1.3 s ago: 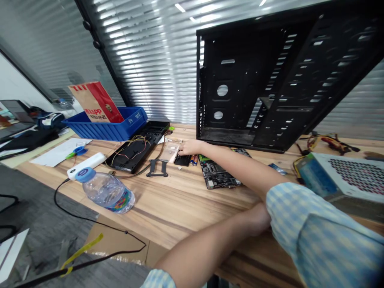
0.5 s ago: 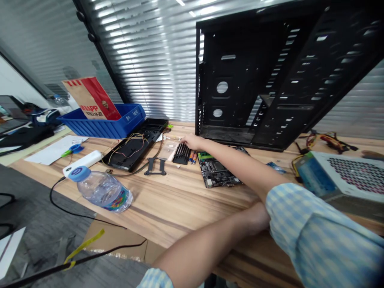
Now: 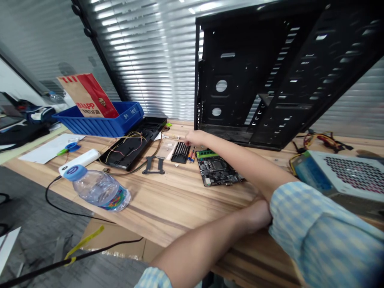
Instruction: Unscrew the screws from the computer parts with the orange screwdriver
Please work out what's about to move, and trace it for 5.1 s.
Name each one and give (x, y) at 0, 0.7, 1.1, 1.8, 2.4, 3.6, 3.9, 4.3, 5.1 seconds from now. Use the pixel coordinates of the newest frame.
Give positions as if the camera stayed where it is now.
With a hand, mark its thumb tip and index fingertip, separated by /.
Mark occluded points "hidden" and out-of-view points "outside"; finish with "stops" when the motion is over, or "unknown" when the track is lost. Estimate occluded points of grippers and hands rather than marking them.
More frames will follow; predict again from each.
black solid-state drive: hidden hidden hidden hidden (273, 219) (289, 202) (290, 203) (292, 203) (290, 199)
small metal precision screwdriver: hidden hidden hidden (179, 148) (186, 136) (315, 198) (315, 198) (320, 202) (328, 203)
left hand: (295, 206)/(299, 199) (295, 202)/(298, 194) (296, 205)/(296, 195) (296, 203)/(282, 183) (287, 197)/(278, 187) (303, 202)/(285, 171) (307, 204)/(286, 171) (313, 205)/(290, 172) (300, 198)/(289, 176)
right hand: (191, 143)/(188, 147) (191, 144)/(188, 145) (187, 146)/(187, 148) (186, 153)/(184, 154) (184, 129)/(179, 134) (307, 198)/(298, 197) (309, 199)/(299, 198) (327, 210)/(314, 219) (328, 207)/(342, 229)

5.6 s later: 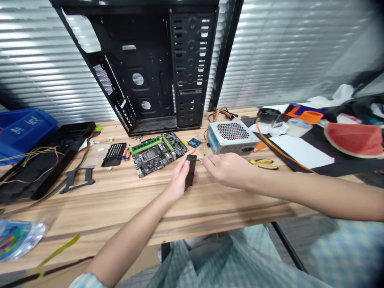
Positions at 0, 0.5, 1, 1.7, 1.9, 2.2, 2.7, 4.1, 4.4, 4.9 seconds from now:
black solid-state drive: (190, 170) (186, 173) (192, 177) (193, 182) (193, 182) (193, 183) (185, 173) (184, 167) (186, 169) (188, 170)
orange-handled screwdriver: (232, 174) (232, 174) (232, 174) (232, 174) (232, 174) (232, 174) (232, 174) (229, 172) (226, 179) (225, 181)
small metal precision screwdriver: (200, 160) (194, 154) (121, 140) (117, 152) hidden hidden hidden hidden hidden hidden
left hand: (190, 161)/(194, 150) (185, 155)/(195, 157) (186, 162)/(194, 160) (189, 164)/(197, 160) (191, 165)/(197, 161) (192, 166)/(198, 163) (181, 158)/(185, 157) (175, 151)/(188, 151) (180, 152)/(190, 147) (184, 155)/(192, 148)
right hand: (211, 163)/(209, 166) (206, 150)/(207, 153) (127, 147)/(129, 149) (123, 153)/(124, 155) (126, 153)/(126, 156) (127, 157)/(127, 160) (177, 139)/(181, 137) (234, 177)/(230, 172) (232, 187)/(226, 178) (232, 190)/(225, 181)

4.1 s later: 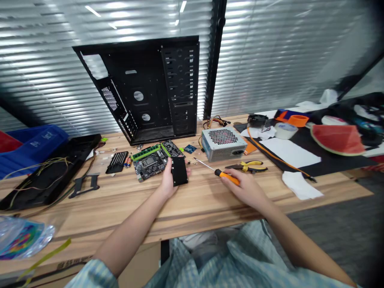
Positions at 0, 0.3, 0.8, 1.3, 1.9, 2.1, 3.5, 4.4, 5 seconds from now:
black solid-state drive: (179, 170) (181, 172) (182, 172) (180, 168) (181, 168) (181, 169) (173, 165) stops
orange-handled screwdriver: (220, 174) (215, 179) (215, 181) (217, 181) (218, 179) (217, 180) (213, 197) (209, 196) (206, 192)
left hand: (171, 156)/(183, 156) (174, 156)/(184, 152) (176, 159)/(186, 153) (174, 162)/(184, 152) (178, 161)/(186, 154) (177, 161)/(187, 154) (161, 151)/(173, 145) (166, 153)/(177, 146) (166, 153)/(175, 147)
right hand: (224, 178)/(222, 174) (220, 185)/(216, 179) (220, 188)/(216, 181) (222, 190)/(219, 181) (224, 187)/(220, 178) (223, 186)/(220, 180) (218, 204)/(213, 200) (214, 203)/(210, 199) (215, 197)/(211, 190)

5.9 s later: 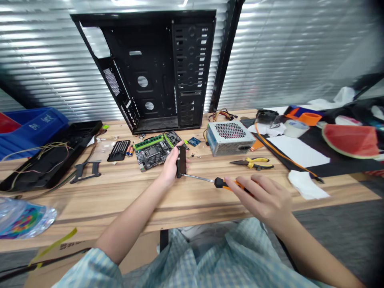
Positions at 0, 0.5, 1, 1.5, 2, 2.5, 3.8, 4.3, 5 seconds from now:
black solid-state drive: (181, 161) (179, 158) (180, 158) (181, 159) (180, 159) (178, 159) (186, 175) (185, 173) (184, 170)
orange-handled screwdriver: (221, 183) (226, 181) (226, 181) (220, 182) (214, 177) (229, 164) hidden hidden hidden
small metal precision screwdriver: hidden hidden hidden hidden hidden hidden hidden (108, 162) (116, 120)
left hand: (178, 144)/(183, 140) (168, 141)/(180, 137) (168, 141)/(181, 137) (174, 143)/(184, 138) (173, 143)/(183, 140) (173, 142)/(180, 141) (179, 155)/(188, 157) unknown
right hand: (235, 184)/(227, 179) (232, 187)/(230, 176) (231, 188)/(229, 177) (230, 184)/(226, 180) (225, 185)/(217, 179) (240, 166)/(232, 164) (111, 149)/(116, 152) (109, 161)/(113, 160) (116, 109)/(116, 112)

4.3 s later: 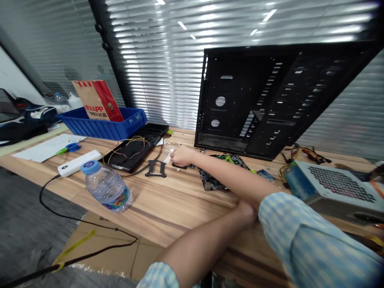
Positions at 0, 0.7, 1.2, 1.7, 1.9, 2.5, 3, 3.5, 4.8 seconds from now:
black solid-state drive: (261, 209) (258, 205) (257, 195) (260, 193) (267, 196) (278, 200) (279, 197) (279, 198) (277, 196)
small metal precision screwdriver: (173, 162) (195, 128) (293, 212) (293, 211) (289, 192) (304, 206) stops
right hand: (175, 162)/(176, 162) (201, 119)/(197, 121) (323, 194)/(314, 197) (294, 210)/(288, 221) (291, 198)/(287, 207) (303, 208)/(290, 201) (308, 207)/(304, 214) (304, 209)/(313, 215) (314, 201)/(311, 216)

